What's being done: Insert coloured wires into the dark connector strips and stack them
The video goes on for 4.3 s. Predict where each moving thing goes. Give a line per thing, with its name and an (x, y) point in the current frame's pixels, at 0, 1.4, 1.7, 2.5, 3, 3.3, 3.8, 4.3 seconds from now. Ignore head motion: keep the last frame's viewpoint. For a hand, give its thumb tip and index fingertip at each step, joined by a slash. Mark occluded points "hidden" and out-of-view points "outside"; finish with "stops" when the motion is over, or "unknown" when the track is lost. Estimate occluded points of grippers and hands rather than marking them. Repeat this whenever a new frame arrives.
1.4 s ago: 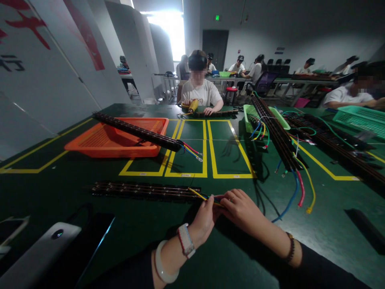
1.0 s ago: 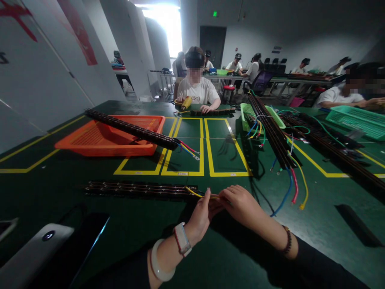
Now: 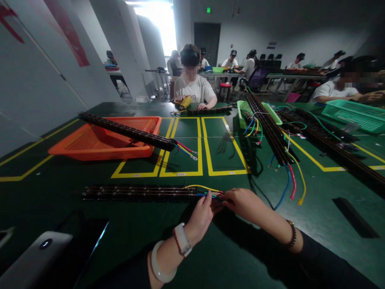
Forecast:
bunch of coloured wires: (210, 193) (211, 195) (210, 195) (209, 193) (208, 193) (206, 192) (206, 192) (199, 192)
left hand: (212, 191)/(219, 194) (211, 192)/(220, 199) (212, 193)/(220, 200) (218, 196)/(225, 204) (229, 208)/(233, 229) (225, 204)/(232, 224) (215, 193)/(230, 207) (210, 190)/(215, 195)
right hand: (226, 202)/(225, 202) (225, 196)/(227, 200) (226, 197)/(228, 197) (227, 203)/(219, 199) (225, 204)/(218, 200) (214, 201)/(208, 185) (213, 196)/(214, 198) (215, 201)/(207, 193)

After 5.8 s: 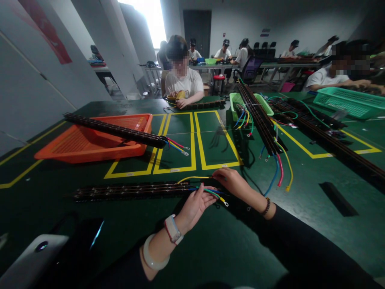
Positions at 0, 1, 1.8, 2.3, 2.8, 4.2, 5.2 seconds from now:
bunch of coloured wires: (208, 187) (204, 185) (205, 184) (206, 184) (204, 183) (197, 183) (198, 187)
left hand: (205, 184)/(213, 188) (207, 185)/(214, 187) (206, 185)/(212, 189) (204, 184)/(211, 190) (215, 193)/(219, 197) (214, 194)/(219, 197) (199, 182)/(208, 183)
right hand: (215, 177)/(213, 178) (223, 186)/(224, 188) (220, 179)/(222, 182) (214, 193)/(216, 189) (220, 188)/(219, 191) (201, 189)/(203, 190) (212, 189)/(209, 186)

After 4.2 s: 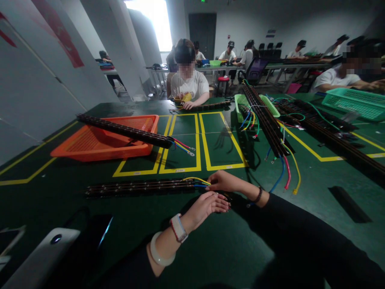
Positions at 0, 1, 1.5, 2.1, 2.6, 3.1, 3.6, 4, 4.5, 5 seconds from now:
left hand: (219, 194)/(224, 198) (205, 183)/(213, 183) (204, 181)/(214, 184) (208, 183)/(214, 186) (208, 182)/(215, 185) (207, 183)/(216, 183) (207, 182)/(215, 183) (211, 185)/(217, 184) (208, 184)/(215, 189) (208, 184)/(213, 192)
right hand: (206, 189)/(208, 190) (217, 190)/(215, 186) (218, 197)/(220, 198) (219, 174)/(218, 174) (219, 176)/(223, 178) (223, 190)/(226, 191) (221, 181)/(225, 182) (221, 182)/(224, 183) (221, 181)/(225, 183) (221, 187)/(224, 187)

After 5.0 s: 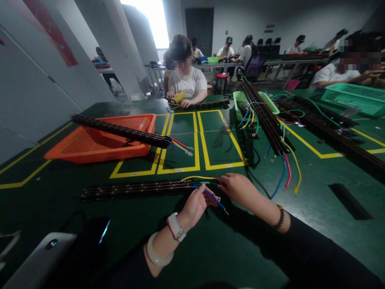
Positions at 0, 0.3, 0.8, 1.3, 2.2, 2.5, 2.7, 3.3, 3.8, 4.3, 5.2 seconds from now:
bunch of coloured wires: (208, 185) (208, 186) (207, 184) (202, 183) (198, 184) (196, 185) (196, 184) (200, 188) (203, 189) stops
left hand: (207, 184)/(212, 192) (206, 183)/(211, 192) (212, 187)/(218, 200) (217, 195)/(220, 215) (215, 191)/(219, 209) (210, 186)/(223, 197) (205, 185)/(212, 188) (203, 183)/(206, 185) (203, 184)/(210, 184) (203, 183)/(213, 179) (203, 181)/(214, 179)
right hand: (220, 186)/(223, 187) (217, 206)/(216, 195) (225, 190)/(226, 192) (217, 183)/(218, 182) (204, 189)/(206, 192) (207, 188)/(203, 186) (208, 188)/(202, 182) (211, 192)/(207, 188) (215, 195)/(211, 190) (212, 184)/(219, 191) (206, 195)/(210, 201)

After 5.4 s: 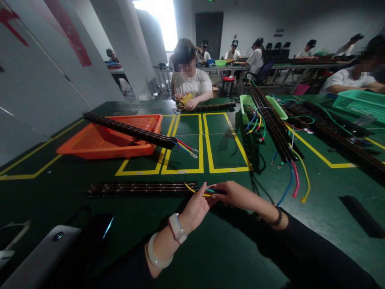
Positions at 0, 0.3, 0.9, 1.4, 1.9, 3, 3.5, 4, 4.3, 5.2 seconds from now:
left hand: (207, 184)/(214, 185) (208, 186)/(213, 187) (207, 185)/(212, 190) (212, 187)/(216, 191) (212, 187)/(218, 190) (211, 187)/(217, 193) (211, 187)/(216, 194) (211, 186)/(217, 191) (211, 187)/(219, 190) (220, 197)/(224, 199)
right hand: (213, 197)/(207, 192) (215, 199)/(210, 190) (219, 193)/(219, 194) (218, 177)/(218, 179) (220, 183)/(222, 182) (227, 186)/(225, 188) (226, 188)/(225, 188) (229, 203)/(219, 194) (232, 197)/(224, 196) (234, 199)/(222, 199)

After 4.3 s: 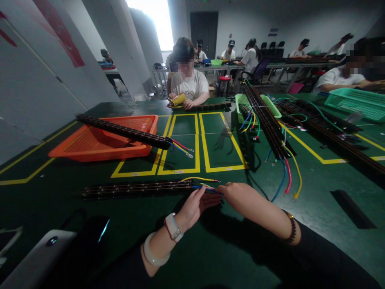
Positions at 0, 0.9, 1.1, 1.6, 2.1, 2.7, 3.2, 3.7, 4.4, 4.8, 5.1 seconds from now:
bunch of coloured wires: (207, 186) (205, 185) (205, 186) (202, 185) (203, 186) (193, 186) (202, 190) (202, 190) (207, 189) (205, 187) (206, 185)
left hand: (207, 187)/(214, 190) (216, 196)/(219, 198) (216, 196)/(219, 203) (218, 197)/(217, 219) (216, 195)/(222, 211) (204, 185)/(207, 188) (201, 184)/(207, 186) (202, 183)/(209, 189) (205, 184)/(212, 189) (203, 183)/(212, 190) (207, 186)/(213, 188)
right hand: (227, 196)/(220, 195) (230, 198)/(218, 198) (227, 196)/(217, 194) (207, 193)/(205, 183) (208, 191)/(210, 194) (208, 193)/(202, 187) (212, 193)/(211, 189) (213, 191)/(215, 191) (214, 178)/(218, 180) (219, 202)/(222, 199) (220, 188)/(225, 190)

